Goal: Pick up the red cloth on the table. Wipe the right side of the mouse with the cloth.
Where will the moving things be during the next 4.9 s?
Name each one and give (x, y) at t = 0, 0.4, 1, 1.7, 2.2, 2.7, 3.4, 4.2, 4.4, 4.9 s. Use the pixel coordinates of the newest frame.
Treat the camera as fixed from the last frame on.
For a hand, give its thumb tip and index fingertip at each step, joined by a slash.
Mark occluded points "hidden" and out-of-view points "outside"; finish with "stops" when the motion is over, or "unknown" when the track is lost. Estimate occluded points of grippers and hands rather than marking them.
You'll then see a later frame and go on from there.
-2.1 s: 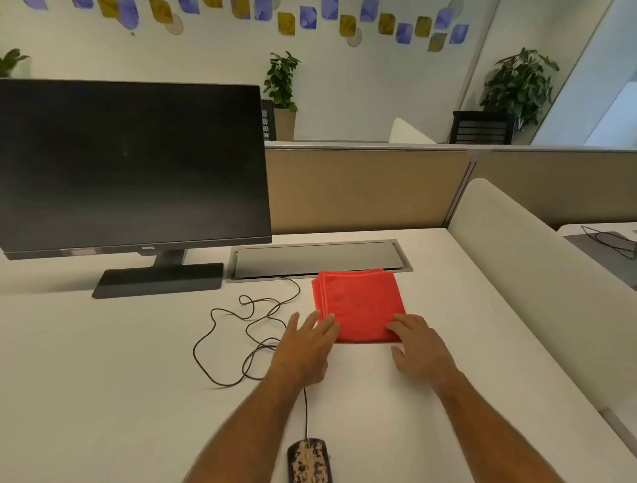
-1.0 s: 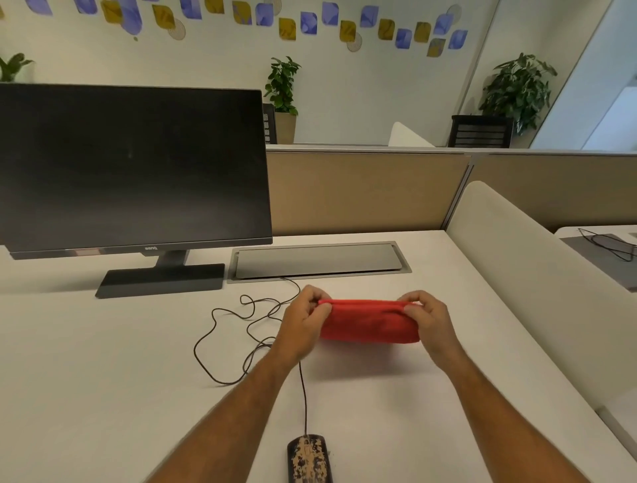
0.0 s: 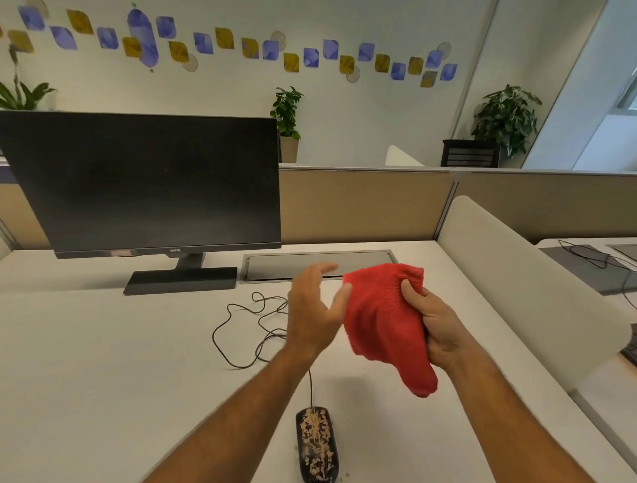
red cloth: (386, 319) (389, 357) (403, 377) (381, 476) outside outside (373, 475) (370, 464) (370, 468) (376, 479)
left hand: (350, 287)/(340, 267) (398, 326)/(391, 290) (344, 372)/(334, 346) outside/(290, 391) outside/(289, 390) outside/(291, 390) stops
right hand: (399, 284)/(384, 285) (386, 293)/(387, 292) (399, 322)/(398, 315) (353, 412)/(341, 399) (341, 425)/(330, 415) (338, 421)/(327, 412) (335, 409)/(326, 402) (330, 402)/(320, 394) (331, 404)/(321, 396) (339, 415)/(328, 404)

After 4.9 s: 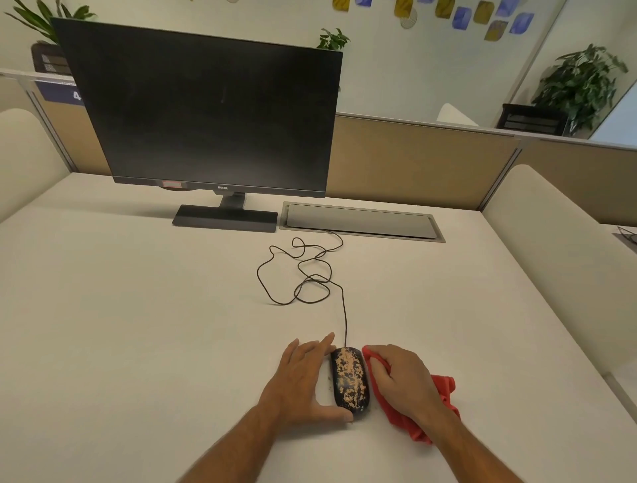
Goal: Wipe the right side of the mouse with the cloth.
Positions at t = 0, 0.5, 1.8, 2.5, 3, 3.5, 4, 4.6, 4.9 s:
red cloth: (403, 415) (403, 424) (435, 403) (441, 406) (438, 405) (437, 405) (437, 405) (441, 403) (439, 399)
right hand: (374, 357)/(363, 346) (374, 364)/(364, 354) (372, 381)/(364, 368) (373, 392)/(365, 373) (373, 401)/(365, 380) (373, 409)/(365, 387) (374, 412)/(366, 391) (380, 413)/(372, 392) (381, 417)/(372, 398)

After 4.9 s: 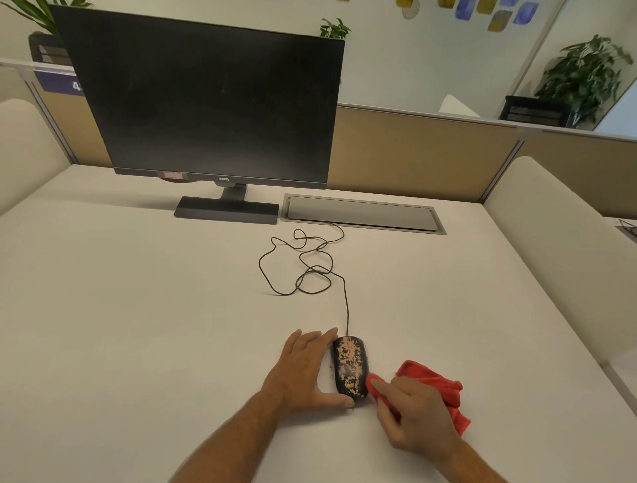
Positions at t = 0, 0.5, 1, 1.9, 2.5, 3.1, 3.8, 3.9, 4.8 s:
red cloth: (439, 386) (435, 384) (434, 380) (430, 354) (431, 355) (435, 371) (442, 377) (434, 376) (431, 352)
right hand: (382, 404)/(373, 385) (381, 412)/(369, 397) (381, 405)/(370, 392) (369, 345)/(360, 334) (370, 346)/(360, 334) (383, 396)/(371, 384) (383, 389)/(373, 379) (380, 400)/(369, 391) (371, 340)/(358, 332)

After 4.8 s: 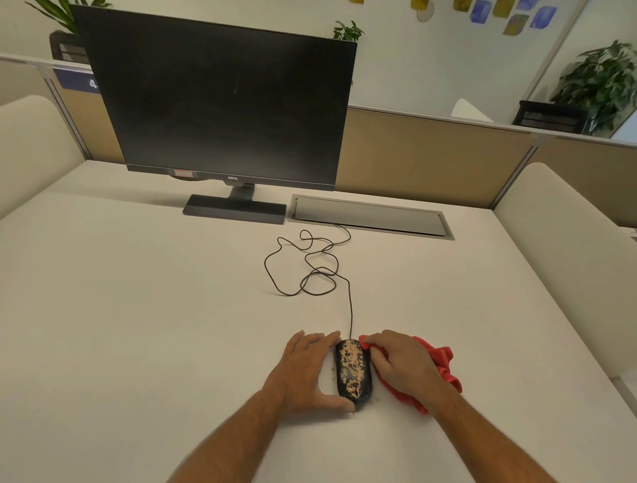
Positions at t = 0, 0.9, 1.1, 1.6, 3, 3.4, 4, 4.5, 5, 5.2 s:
red cloth: (435, 359) (401, 399) (398, 396) (396, 391) (396, 404) (401, 411) (432, 382) stops
right hand: (374, 344)/(362, 335) (374, 345)/(362, 339) (371, 344)/(359, 338) (367, 340)/(354, 337) (369, 347)/(359, 339) (371, 352)/(361, 342) (370, 365)/(361, 351) (370, 373)/(363, 357) stops

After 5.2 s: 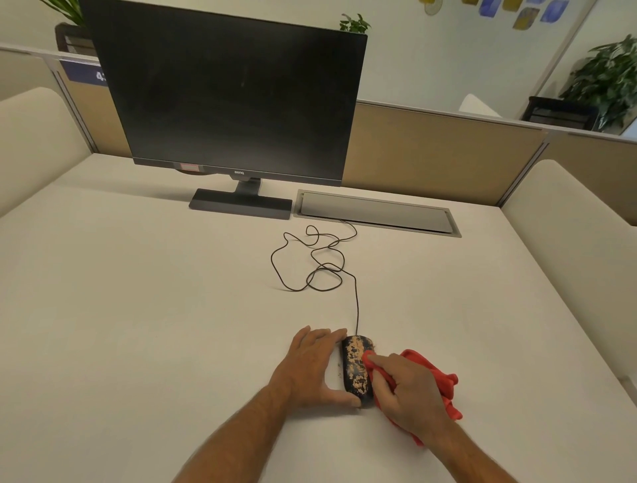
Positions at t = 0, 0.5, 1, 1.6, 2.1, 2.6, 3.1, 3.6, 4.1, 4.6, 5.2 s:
red cloth: (438, 379) (437, 377) (403, 401) (400, 385) (410, 377) (408, 389) (416, 403) (421, 420) (411, 423) (403, 422) (399, 409)
right hand: (376, 371)/(369, 354) (374, 369)/(367, 352) (376, 344)/(365, 336) (372, 334)/(359, 331) (378, 333)/(365, 330) (380, 340)/(365, 330) (384, 363)/(370, 353) (384, 395)/(374, 393) (376, 381)/(373, 366) (372, 371)/(367, 362) (368, 349)/(363, 345)

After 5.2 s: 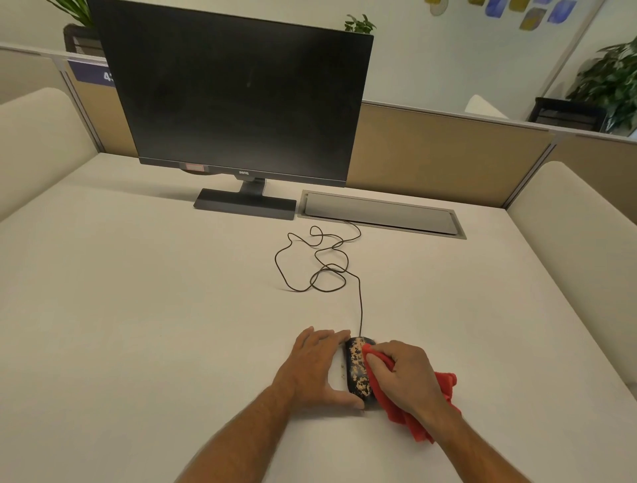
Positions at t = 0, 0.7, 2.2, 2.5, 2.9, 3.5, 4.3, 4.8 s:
red cloth: (403, 411) (402, 391) (403, 378) (405, 379) (415, 381) (415, 383) stops
right hand: (371, 351)/(367, 347) (372, 334)/(366, 337) (367, 325)/(362, 327) (370, 326)/(364, 327) (380, 329)/(375, 331) (378, 335)/(372, 329) (370, 335)/(362, 333) (369, 339)/(361, 334)

